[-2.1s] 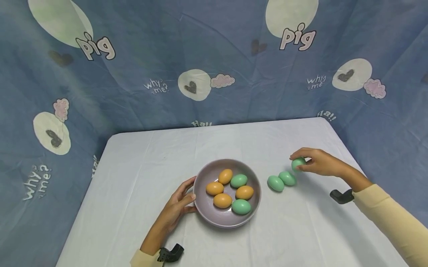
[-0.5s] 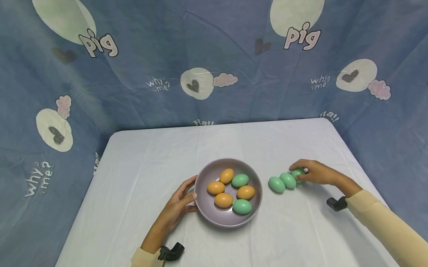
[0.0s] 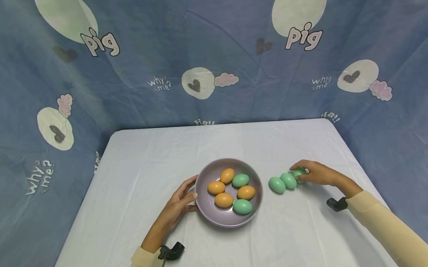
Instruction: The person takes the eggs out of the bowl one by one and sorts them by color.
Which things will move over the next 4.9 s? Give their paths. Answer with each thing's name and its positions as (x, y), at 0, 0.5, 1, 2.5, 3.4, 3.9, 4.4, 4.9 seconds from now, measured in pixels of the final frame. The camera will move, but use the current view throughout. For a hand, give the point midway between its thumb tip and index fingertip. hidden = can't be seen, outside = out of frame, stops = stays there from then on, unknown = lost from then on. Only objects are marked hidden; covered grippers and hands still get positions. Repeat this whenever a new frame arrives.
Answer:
right hand: (286, 174) (286, 173) (287, 172) (269, 162) (243, 167) (232, 171) (228, 176) (227, 178)

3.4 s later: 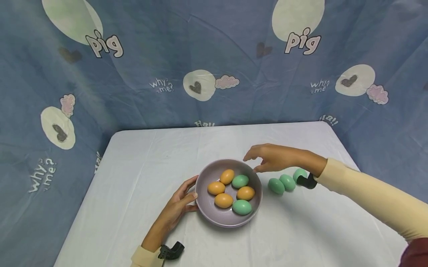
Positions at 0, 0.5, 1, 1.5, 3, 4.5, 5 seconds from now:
green egg: (240, 181) (240, 181) (240, 181) (240, 181) (239, 185) (242, 178) (250, 171)
right hand: (243, 167) (232, 172) (229, 176) (228, 178) (231, 187) (235, 180) (241, 173)

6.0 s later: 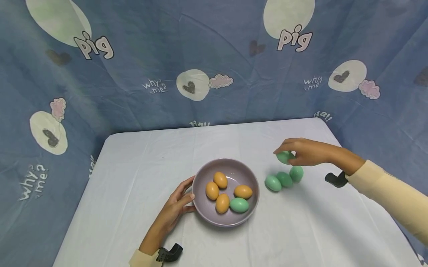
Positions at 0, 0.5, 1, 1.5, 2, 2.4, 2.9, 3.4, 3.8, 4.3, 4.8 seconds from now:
green egg: (285, 157) (304, 159) (309, 163) (308, 168) (306, 169) (304, 170) stops
right hand: (275, 159) (292, 158) (297, 163) (297, 166) (294, 167) (292, 168) (291, 170) (290, 170) (290, 167) (277, 156) (253, 163)

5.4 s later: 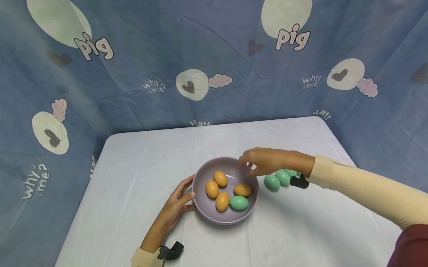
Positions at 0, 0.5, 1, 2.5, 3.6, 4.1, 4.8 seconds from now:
green egg: (239, 203) (239, 203) (239, 203) (239, 203) (237, 204) (238, 199) (254, 168)
right hand: (237, 172) (228, 177) (224, 182) (226, 200) (228, 209) (229, 204) (244, 172)

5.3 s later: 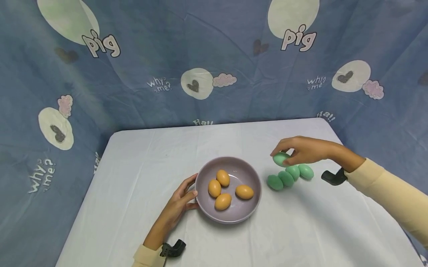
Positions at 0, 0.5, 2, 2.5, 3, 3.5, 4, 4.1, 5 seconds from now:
green egg: (282, 159) (296, 154) (315, 163) (317, 166) (317, 169) stops
right hand: (270, 161) (283, 154) (301, 161) (303, 164) (303, 167) (303, 169) (297, 159) (294, 159) (259, 159)

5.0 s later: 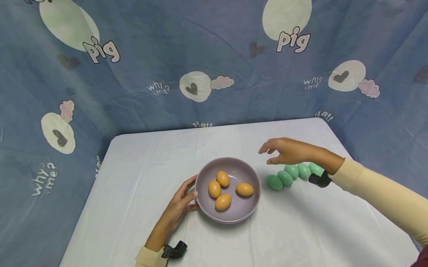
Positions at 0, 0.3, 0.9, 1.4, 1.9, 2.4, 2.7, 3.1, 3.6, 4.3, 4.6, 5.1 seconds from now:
right hand: (257, 159) (246, 160) (231, 165) (218, 168) (215, 177) (210, 182) (207, 186) (206, 190) (205, 194) (206, 196) (205, 194) (209, 184)

